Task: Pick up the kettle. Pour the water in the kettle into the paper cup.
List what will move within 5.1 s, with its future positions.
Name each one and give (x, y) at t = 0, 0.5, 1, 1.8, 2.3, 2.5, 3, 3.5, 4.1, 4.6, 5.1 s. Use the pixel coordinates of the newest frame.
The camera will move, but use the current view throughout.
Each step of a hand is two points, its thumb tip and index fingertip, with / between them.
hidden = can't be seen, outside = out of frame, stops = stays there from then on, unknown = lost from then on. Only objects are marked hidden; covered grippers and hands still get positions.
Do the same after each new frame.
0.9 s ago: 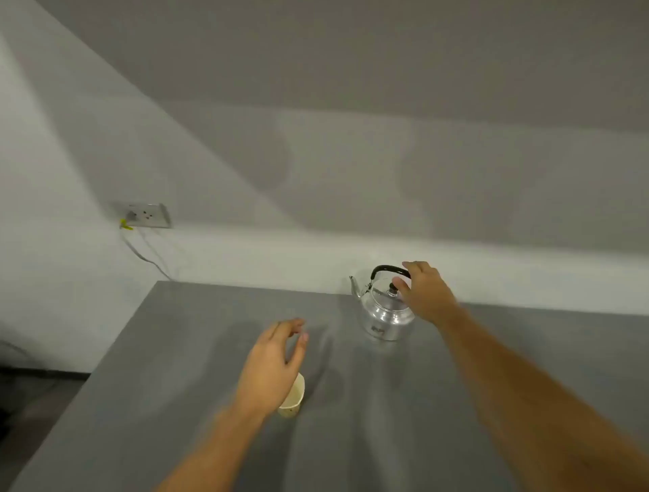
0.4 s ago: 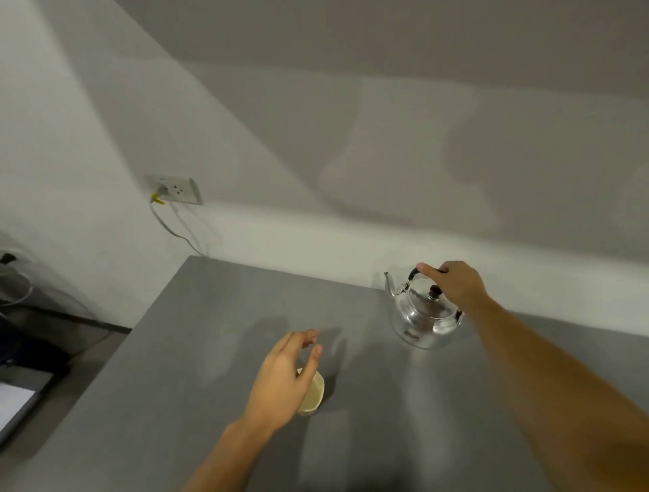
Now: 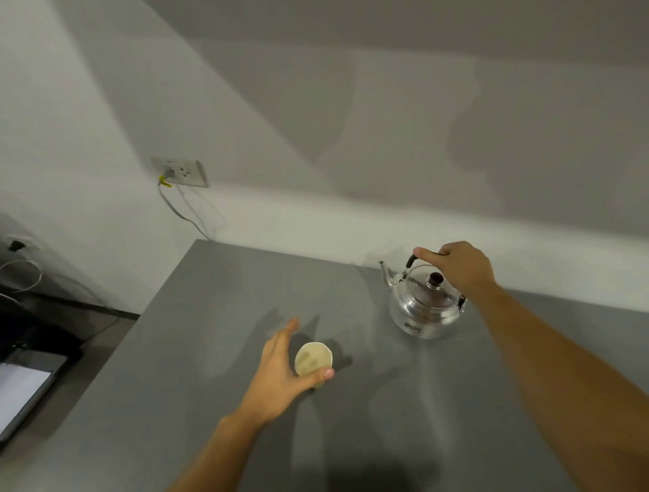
silver metal kettle with black handle: (425, 303) (410, 331) (394, 350) (397, 349) (402, 345) (403, 343) (406, 338) (407, 335) (408, 335) (401, 352) (396, 352)
left hand: (331, 373)/(298, 319) (338, 395)/(313, 353) (336, 384)/(315, 355) stops
right hand: (415, 248)/(447, 272) (385, 270)/(423, 291) (347, 308)/(392, 310) (329, 333)/(368, 326) (329, 330)/(364, 325) (329, 329)/(364, 325) (331, 326)/(364, 323) (329, 327)/(362, 322) (330, 325)/(362, 321) (339, 326)/(375, 324) (370, 296)/(416, 305)

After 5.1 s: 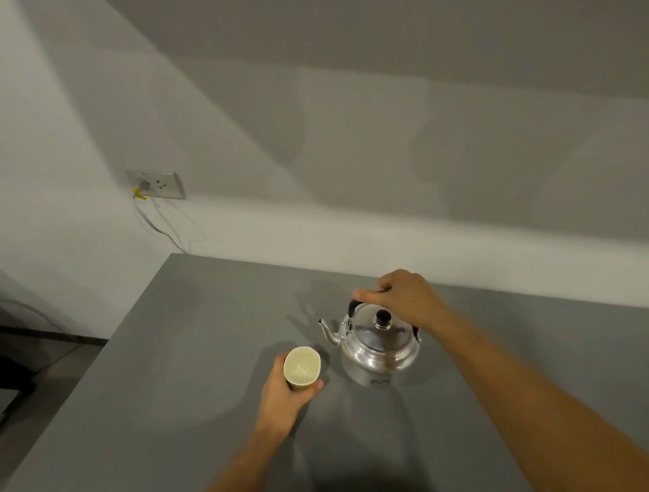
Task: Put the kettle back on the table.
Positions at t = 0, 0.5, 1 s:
silver metal kettle with black handle: (379, 347) (402, 287) (399, 289)
right hand: (353, 295)/(396, 301) (394, 237)/(419, 258) (395, 243)/(416, 262)

